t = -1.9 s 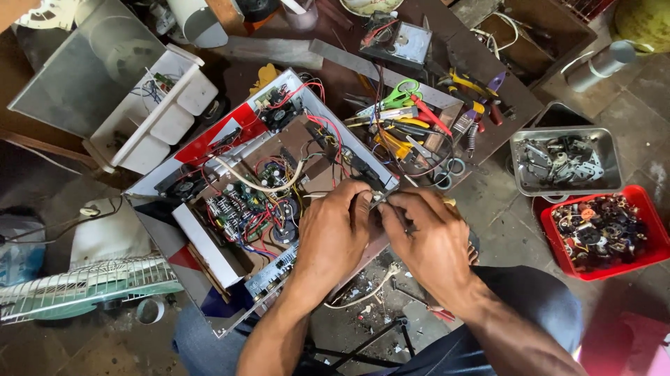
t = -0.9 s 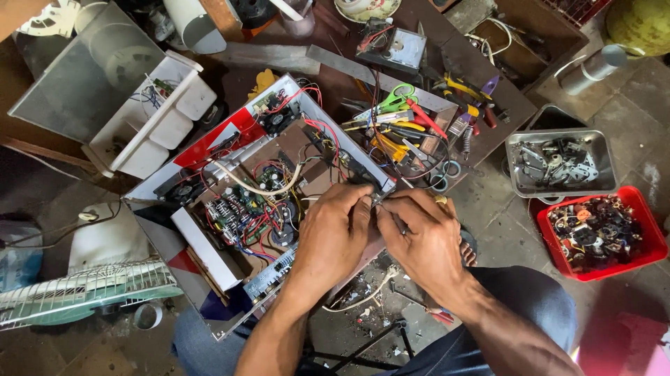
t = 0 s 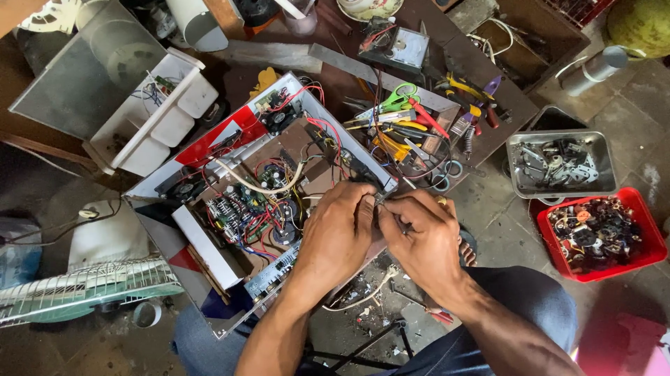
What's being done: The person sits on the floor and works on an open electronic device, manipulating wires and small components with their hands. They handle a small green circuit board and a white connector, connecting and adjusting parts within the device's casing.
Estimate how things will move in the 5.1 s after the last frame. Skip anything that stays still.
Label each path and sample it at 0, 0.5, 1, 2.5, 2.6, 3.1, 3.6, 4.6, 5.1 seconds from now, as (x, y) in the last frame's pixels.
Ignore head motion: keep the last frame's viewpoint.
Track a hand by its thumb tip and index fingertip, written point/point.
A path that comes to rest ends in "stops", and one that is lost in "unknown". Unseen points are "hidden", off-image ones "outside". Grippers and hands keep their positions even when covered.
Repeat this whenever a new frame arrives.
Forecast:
left hand: (366, 197)/(377, 191) (363, 198)/(375, 187) (366, 197)/(376, 188) (367, 202)/(379, 197) (376, 208)/(379, 198) (365, 219)/(376, 195) (364, 218)/(377, 197) (382, 212)/(381, 191) (377, 212)/(382, 194)

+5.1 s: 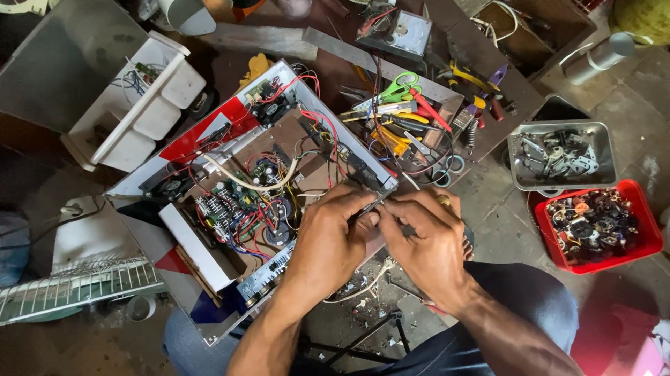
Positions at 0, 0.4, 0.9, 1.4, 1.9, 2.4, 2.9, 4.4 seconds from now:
left hand: (377, 215)/(382, 196) (375, 214)/(381, 199) (378, 213)/(379, 193) (377, 213)/(376, 193) (372, 221)/(371, 192) (367, 225)/(373, 189) (368, 225)/(358, 183) (368, 223)/(362, 196)
right hand: (383, 207)/(382, 212) (385, 208)/(380, 210) (384, 207)/(383, 203) (384, 204)/(396, 185) (381, 199)/(379, 192) (380, 199)/(379, 191) (378, 198)/(377, 189) (386, 207)/(384, 182)

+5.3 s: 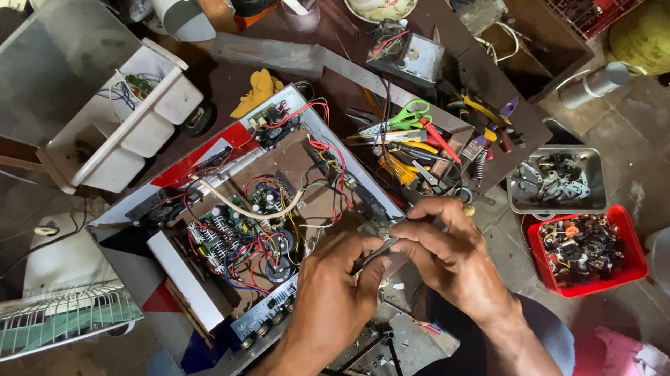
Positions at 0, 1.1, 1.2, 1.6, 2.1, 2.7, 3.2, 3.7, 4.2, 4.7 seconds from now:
small green circuit board with white connector: (385, 237) (388, 244) (390, 245) (393, 243) (394, 250) (394, 246) (398, 251) (398, 251) (397, 251) (401, 255)
left hand: (386, 263)/(386, 242) (373, 247)/(389, 233) (376, 250)/(392, 238) (378, 249)/(391, 237) (384, 255)/(401, 243) (379, 254)/(393, 238) (378, 263)/(404, 242) (383, 263)/(403, 243) (385, 259)/(400, 243) (390, 269)/(406, 250)
right hand: (399, 248)/(394, 227) (401, 251)/(393, 230) (402, 249)/(396, 230) (395, 248)/(400, 235) (409, 246)/(400, 251) (396, 254)/(405, 243) (413, 249)/(406, 254) (414, 248)/(402, 255) (401, 254)/(403, 251) (414, 250)/(405, 261)

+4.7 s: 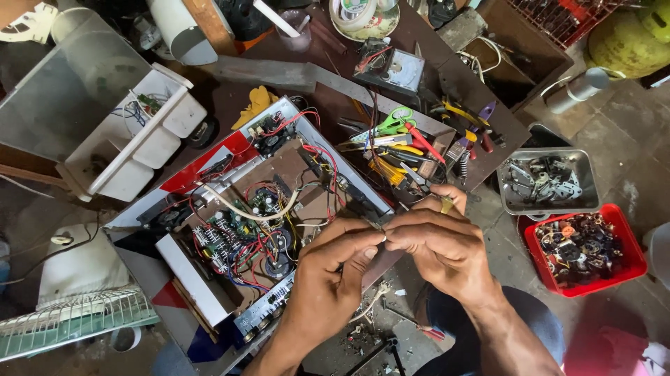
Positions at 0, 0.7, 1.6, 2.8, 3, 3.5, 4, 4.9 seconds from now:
left hand: (375, 249)/(388, 232) (372, 243)/(385, 230) (385, 252)/(386, 223) (375, 244)/(383, 227) (366, 238)/(370, 225) (369, 242)/(373, 232) (366, 241)/(373, 247) (365, 241)/(371, 243)
right hand: (396, 233)/(389, 243) (391, 234)/(388, 240) (385, 230)/(390, 228) (390, 237)/(387, 237) (385, 239)/(381, 236) (389, 239)/(382, 232) (382, 246)/(380, 238) (380, 243)/(375, 236)

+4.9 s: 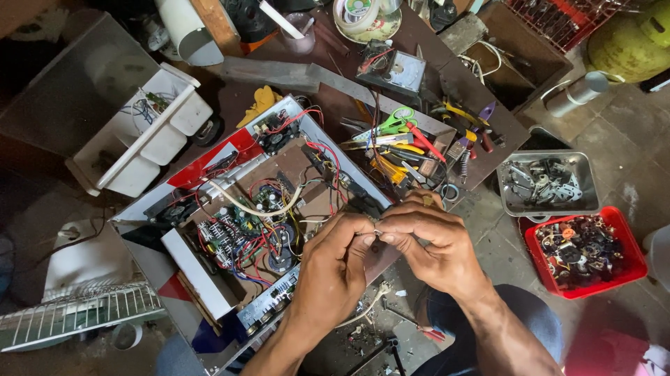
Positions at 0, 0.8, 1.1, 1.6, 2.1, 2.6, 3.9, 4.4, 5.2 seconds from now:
left hand: (366, 233)/(372, 235) (365, 234)/(372, 232) (373, 238)/(374, 224) (359, 227)/(364, 210) (361, 234)/(373, 219) (356, 240)/(376, 227) stops
right hand: (381, 236)/(377, 229) (378, 235)/(375, 231) (381, 234)/(379, 222) (390, 224)/(391, 211) (393, 228)/(395, 215) (391, 232)/(383, 220) (385, 228)/(386, 213) (386, 227)/(385, 215) (392, 231)/(387, 205)

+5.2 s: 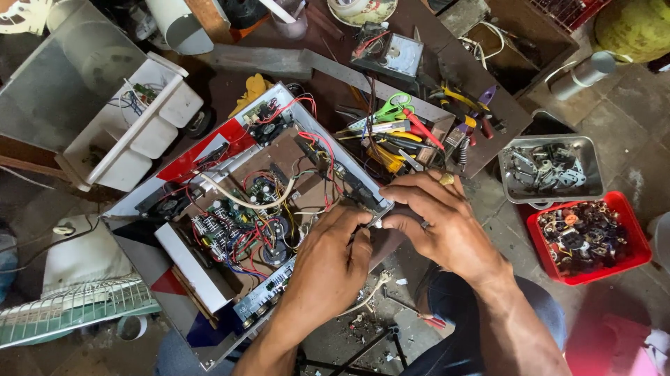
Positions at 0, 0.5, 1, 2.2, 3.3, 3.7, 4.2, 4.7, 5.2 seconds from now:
left hand: (361, 237)/(371, 218) (360, 237)/(368, 220) (361, 249)/(364, 204) (359, 248)/(363, 210) (356, 245)/(372, 215) (357, 244)/(371, 215) (359, 248)/(371, 217) (362, 245)/(363, 214) (363, 242)/(361, 211)
right hand: (386, 223)/(381, 196) (386, 221)/(384, 197) (386, 227)/(384, 194) (385, 222)/(375, 214) (381, 222)/(377, 211) (379, 226)/(376, 214) (385, 223)/(377, 212) (382, 226)/(375, 210) (383, 225)/(373, 219)

